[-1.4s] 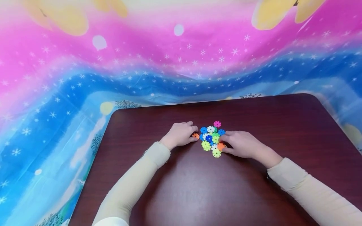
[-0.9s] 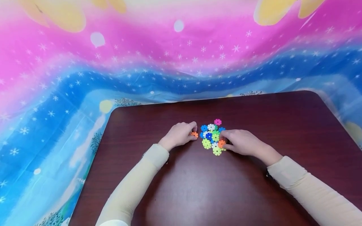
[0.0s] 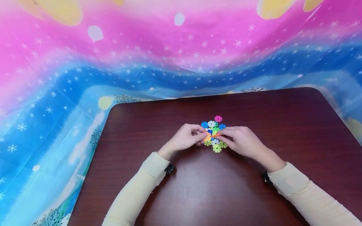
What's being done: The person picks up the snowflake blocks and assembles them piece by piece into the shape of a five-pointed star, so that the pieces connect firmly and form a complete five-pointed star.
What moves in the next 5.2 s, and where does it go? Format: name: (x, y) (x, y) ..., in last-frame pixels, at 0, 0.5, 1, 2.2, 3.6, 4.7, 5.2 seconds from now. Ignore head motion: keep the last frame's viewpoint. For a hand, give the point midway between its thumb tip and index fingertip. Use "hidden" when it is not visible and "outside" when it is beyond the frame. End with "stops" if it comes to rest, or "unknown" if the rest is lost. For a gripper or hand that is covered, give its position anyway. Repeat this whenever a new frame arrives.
orange snowflake block: (207, 137) (208, 138) (209, 139) (205, 134) (209, 136) (190, 133) (182, 134)
orange snowflake block: (215, 136) (214, 137) (214, 137) (210, 132) (213, 131) (194, 130) (186, 131)
yellow-green snowflake block: (217, 148) (217, 148) (217, 148) (217, 148) (214, 136) (195, 135) (186, 136)
left hand: (209, 137) (210, 138) (211, 138) (207, 134) (210, 135) (191, 133) (182, 134)
right hand: (219, 139) (218, 141) (217, 141) (220, 148) (218, 139) (226, 142) (225, 145)

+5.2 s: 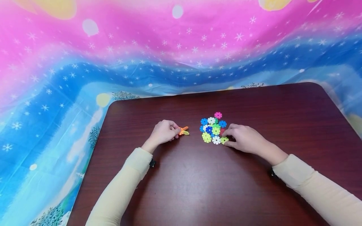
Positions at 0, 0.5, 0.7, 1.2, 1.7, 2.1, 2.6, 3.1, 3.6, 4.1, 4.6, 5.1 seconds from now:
yellow-green snowflake block: (225, 140) (225, 140) (225, 139) (225, 137) (225, 136) (223, 134) (219, 134) (218, 134) (215, 133) (210, 133) stops
left hand: (182, 132) (179, 124) (190, 127) (206, 140) (203, 135) (208, 135) (212, 139) (214, 139) (211, 138) (206, 135) stops
right hand: (226, 142) (227, 142) (227, 140) (226, 138) (227, 138) (226, 136) (222, 138) (221, 139) (219, 136) (222, 144) (218, 142) (218, 139)

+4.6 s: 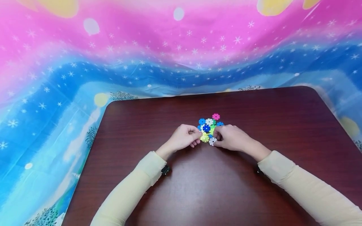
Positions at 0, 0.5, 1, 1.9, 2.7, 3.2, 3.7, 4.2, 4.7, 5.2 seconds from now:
yellow-green snowflake block: (204, 136) (204, 134) (205, 134) (206, 135) (206, 137) (206, 136) (197, 140) (183, 142) stops
yellow-green snowflake block: (209, 133) (208, 132) (209, 132) (210, 132) (210, 134) (211, 133) (202, 138) (188, 140) stops
white snowflake block: (213, 141) (212, 137) (211, 136) (212, 137) (211, 138) (212, 138) (202, 142) (188, 145) (184, 145) (184, 145)
left hand: (204, 137) (205, 135) (206, 135) (207, 135) (208, 138) (208, 138) (198, 141) (182, 144) (176, 145) (186, 135)
right hand: (216, 143) (216, 139) (214, 139) (214, 139) (213, 141) (212, 140) (217, 132) (224, 130) (225, 133) (227, 133)

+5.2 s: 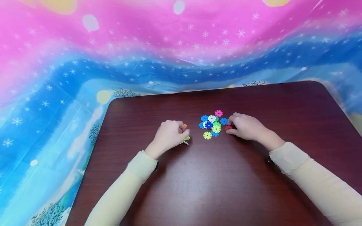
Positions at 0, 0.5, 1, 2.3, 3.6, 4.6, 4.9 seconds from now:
red snowflake block: (228, 129) (229, 128) (228, 129) (220, 132) (203, 123) (212, 126) (213, 128)
yellow-green snowflake block: (208, 135) (208, 135) (208, 134) (213, 135) (200, 127) (207, 130) (208, 131)
left hand: (188, 133) (209, 137) (210, 135) (215, 133) (201, 125) (208, 128) (209, 130)
right hand: (230, 130) (229, 129) (229, 130) (221, 136) (219, 131) (219, 134) (219, 135)

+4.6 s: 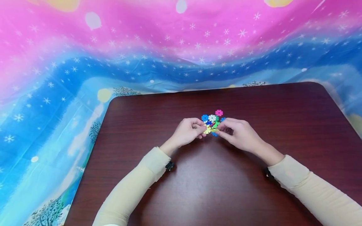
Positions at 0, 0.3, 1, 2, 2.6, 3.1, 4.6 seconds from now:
red snowflake block: (213, 126) (213, 127) (210, 130) (205, 143) stops
yellow-green snowflake block: (208, 129) (208, 131) (205, 134) (200, 143) stops
yellow-green snowflake block: (214, 131) (215, 131) (211, 135) (203, 148) stops
light blue snowflake block: (223, 119) (223, 119) (223, 119) (225, 122) (228, 125) (229, 124) (224, 121)
left hand: (208, 128) (209, 129) (207, 133) (201, 141) (203, 133) (210, 126) (213, 121)
right hand: (219, 134) (219, 134) (218, 135) (228, 124) (231, 125) (232, 125) (226, 122)

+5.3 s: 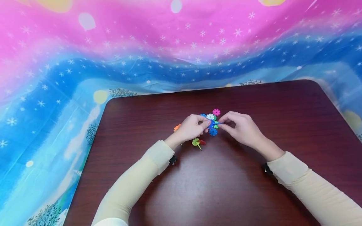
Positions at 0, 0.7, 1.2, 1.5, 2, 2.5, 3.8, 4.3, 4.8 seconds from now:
light blue snowflake block: (217, 123) (214, 125) (205, 121) (203, 121) (203, 120) (205, 120) (208, 124) (208, 123) (197, 135)
dark blue snowflake block: (212, 124) (209, 126) (202, 123) (201, 123) (201, 122) (203, 122) (204, 124) (204, 125) (191, 136)
green snowflake block: (215, 126) (215, 126) (215, 126) (215, 124) (214, 124) (213, 124) (210, 127) (209, 127) (195, 139)
left hand: (212, 126) (210, 128) (204, 123) (203, 122) (203, 122) (205, 122) (206, 126) (205, 126) (192, 139)
right hand: (221, 126) (218, 128) (221, 125) (219, 124) (220, 126) (218, 126) (214, 130) (212, 130) (217, 130)

